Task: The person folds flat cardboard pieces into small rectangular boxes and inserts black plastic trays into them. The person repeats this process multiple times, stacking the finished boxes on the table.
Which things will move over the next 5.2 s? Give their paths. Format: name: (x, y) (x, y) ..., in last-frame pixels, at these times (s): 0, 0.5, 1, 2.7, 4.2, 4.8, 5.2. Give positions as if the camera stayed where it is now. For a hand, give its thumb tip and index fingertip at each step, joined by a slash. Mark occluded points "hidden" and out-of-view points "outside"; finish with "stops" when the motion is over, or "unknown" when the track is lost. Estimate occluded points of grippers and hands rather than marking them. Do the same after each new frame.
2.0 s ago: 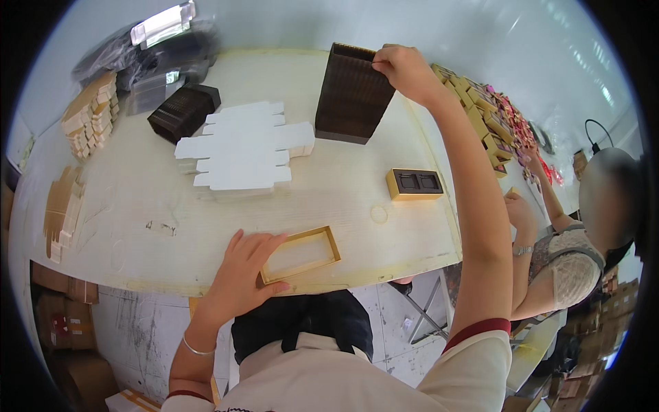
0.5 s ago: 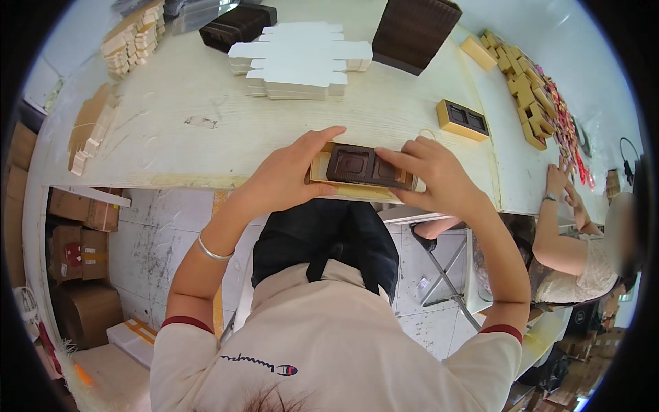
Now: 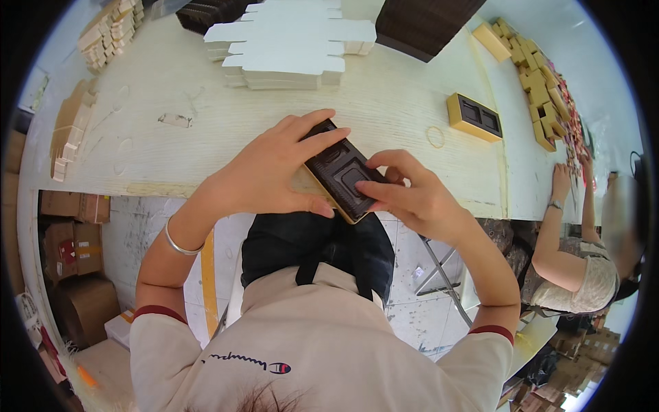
gold cardboard box: (336, 177) (334, 176) (490, 117) (485, 113) stops
black plastic tray: (341, 171) (338, 172) (496, 110) stops
white and gold cardboard box blank: (288, 37) (288, 37) (296, 33) (353, 147) (344, 172) (357, 163) (356, 165)
left hand: (323, 208)/(347, 134) (334, 212)/(341, 125) (274, 76)/(278, 39) (338, 193)/(335, 186) (319, 191)/(329, 172) (300, 226)/(325, 188) (318, 215)/(335, 200)
right hand: (373, 208)/(361, 187) (334, 242)/(351, 183) (506, 154)/(501, 111) (382, 200)/(380, 188) (351, 193)/(352, 186) (356, 228)/(361, 211) (360, 211)/(372, 204)

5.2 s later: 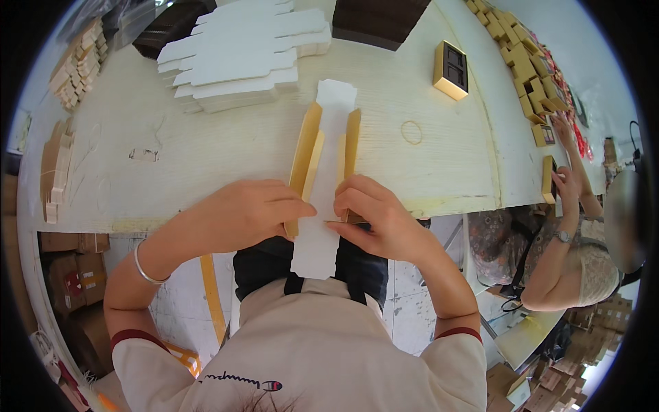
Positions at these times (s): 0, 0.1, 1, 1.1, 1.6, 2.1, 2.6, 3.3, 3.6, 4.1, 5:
white and gold cardboard box blank: (325, 177) (326, 174) (325, 154) (326, 151) (331, 148) (345, 168) (323, 188) (329, 166) (325, 157) (330, 147) (333, 147)
left hand: (292, 234)/(307, 217) (302, 227)/(313, 210) (322, 218)/(325, 189) (323, 218)/(328, 186) (321, 215)/(319, 202) (296, 218)/(292, 206) (279, 198)/(286, 184) (308, 245)/(318, 216) (316, 224)/(315, 202) (328, 199)/(320, 189) (310, 196)/(311, 190)
right hand: (335, 225)/(345, 218) (332, 224)/(342, 217) (332, 217)/(334, 196) (332, 216)/(333, 197) (341, 214)/(340, 194) (351, 213)/(344, 197) (363, 240)/(355, 208) (333, 220)/(343, 213) (333, 209)/(342, 204) (345, 229)/(335, 198) (343, 207)/(332, 191)

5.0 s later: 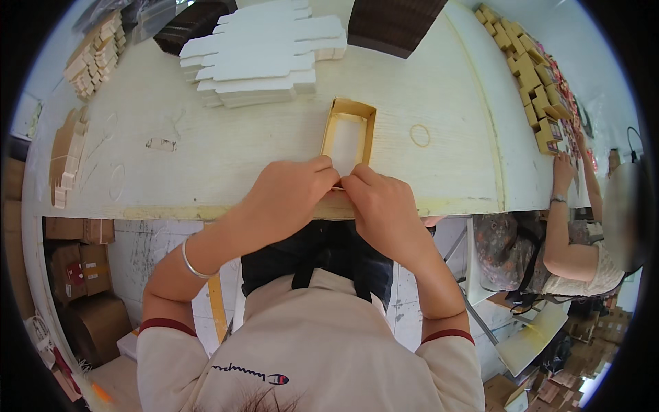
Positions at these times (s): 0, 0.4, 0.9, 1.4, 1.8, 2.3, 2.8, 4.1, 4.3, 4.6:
white and gold cardboard box blank: (347, 146) (357, 166) (352, 165) (334, 173) (334, 171) (363, 182) (344, 178) (327, 181) (347, 185) (482, 118)
black plastic tray: hidden hidden outside outside outside (375, 173) (350, 171) (330, 177) (348, 180) (486, 112)
left hand: (324, 192)/(325, 186) (319, 205)/(324, 203) (327, 219)/(325, 190) (311, 205)/(299, 147) (310, 203)/(299, 146) (320, 206)/(327, 143) (312, 191)/(332, 138) (317, 208)/(332, 158) (333, 207)/(348, 158) (210, 399)/(307, 307)
right hand: (354, 204)/(345, 188) (365, 127)/(369, 122) (365, 126)/(372, 121) outside outside (396, 160)/(394, 162) (382, 191)/(383, 152) (346, 209)/(351, 189) (352, 214)/(356, 187) (485, 150)/(495, 128)

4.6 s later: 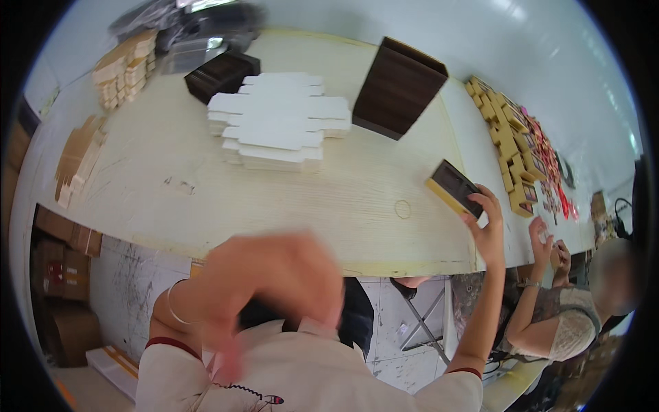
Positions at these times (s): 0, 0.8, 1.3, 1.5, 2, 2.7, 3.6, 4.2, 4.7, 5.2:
white and gold cardboard box blank: (278, 110) (274, 111) (273, 117) (271, 100) (330, 237) (335, 227) (317, 233) (312, 224) (311, 240) (315, 255)
left hand: (253, 376)/(320, 318) (130, 385)/(198, 383) (198, 304)/(231, 297) (243, 281)/(235, 243) (305, 269)/(306, 260) (317, 254)/(318, 235) (319, 251)/(337, 226) (300, 254)/(304, 245) (289, 276)/(295, 265) (284, 231)/(296, 207)
right hand: (458, 218)/(467, 199) (299, 152)/(300, 147) (306, 155)/(306, 153) (334, 128)/(337, 126) (350, 278)/(356, 269) (357, 256)/(352, 250) (347, 274)/(348, 272) (341, 263)/(333, 243) (334, 282)/(328, 269) (358, 271)/(353, 268)

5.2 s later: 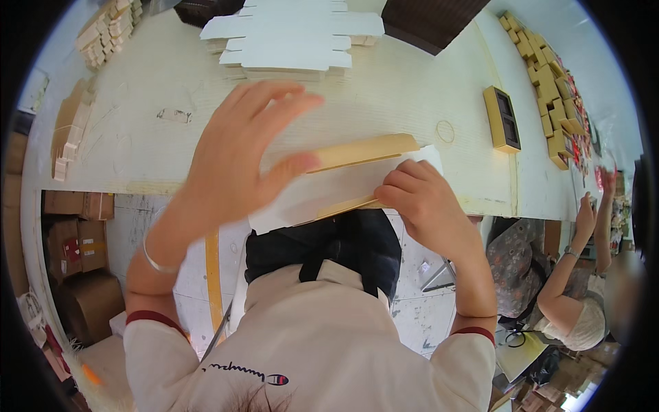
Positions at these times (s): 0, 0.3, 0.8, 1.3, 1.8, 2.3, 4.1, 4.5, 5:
white and gold cardboard box blank: (342, 183) (345, 174) (352, 164) (353, 162) (361, 138) (364, 139) (343, 156) (340, 147) (340, 149)
left hand: (303, 151)/(317, 119) (314, 170)/(347, 146) (319, 211)/(330, 197) (341, 206)/(343, 200) (351, 190)/(364, 163) (349, 197)/(350, 188) (337, 204)/(340, 195) (340, 201)/(340, 191) (337, 196)/(332, 161)
right hand: (394, 204)/(388, 201) (376, 205)/(373, 197) (359, 210)/(364, 197) (373, 229)/(361, 207) (365, 195)/(371, 179) (370, 200)/(366, 188) (351, 213)/(353, 198) (370, 216)/(356, 201) (353, 199)/(360, 175)

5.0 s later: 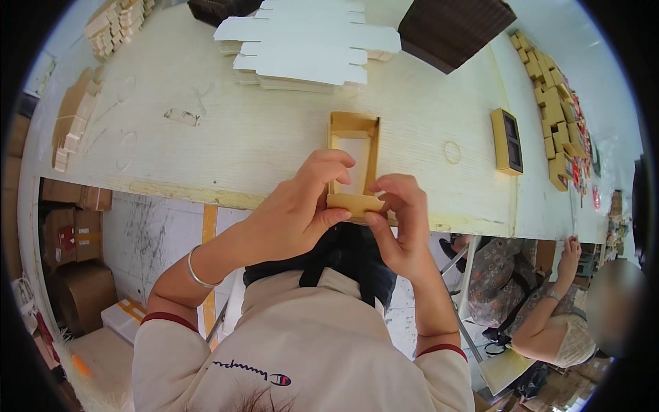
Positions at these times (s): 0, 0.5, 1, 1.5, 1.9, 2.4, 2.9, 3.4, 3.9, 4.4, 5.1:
white and gold cardboard box blank: (353, 165) (354, 158) (358, 164) (359, 173) (344, 171) (345, 158) (349, 150) (347, 155) (348, 153) (357, 159) (356, 153)
left hand: (346, 211)/(345, 177) (344, 209)/(345, 193) (336, 209)/(330, 204) (319, 221)/(310, 202) (326, 196)/(352, 164) (323, 205)/(348, 191) (322, 193)/(339, 181) (329, 217)/(343, 190) (335, 230)/(340, 197) (337, 213)/(358, 167) (330, 193)/(343, 181)
right hand: (361, 213)/(370, 192) (361, 212)/(359, 182) (364, 206)/(366, 186) (389, 128)/(386, 120) (391, 184)/(388, 154) (362, 235)/(364, 205) (369, 200)/(363, 190) (360, 203)/(362, 196) (356, 226)/(357, 200) (366, 209)/(369, 201) (361, 203)/(366, 174)

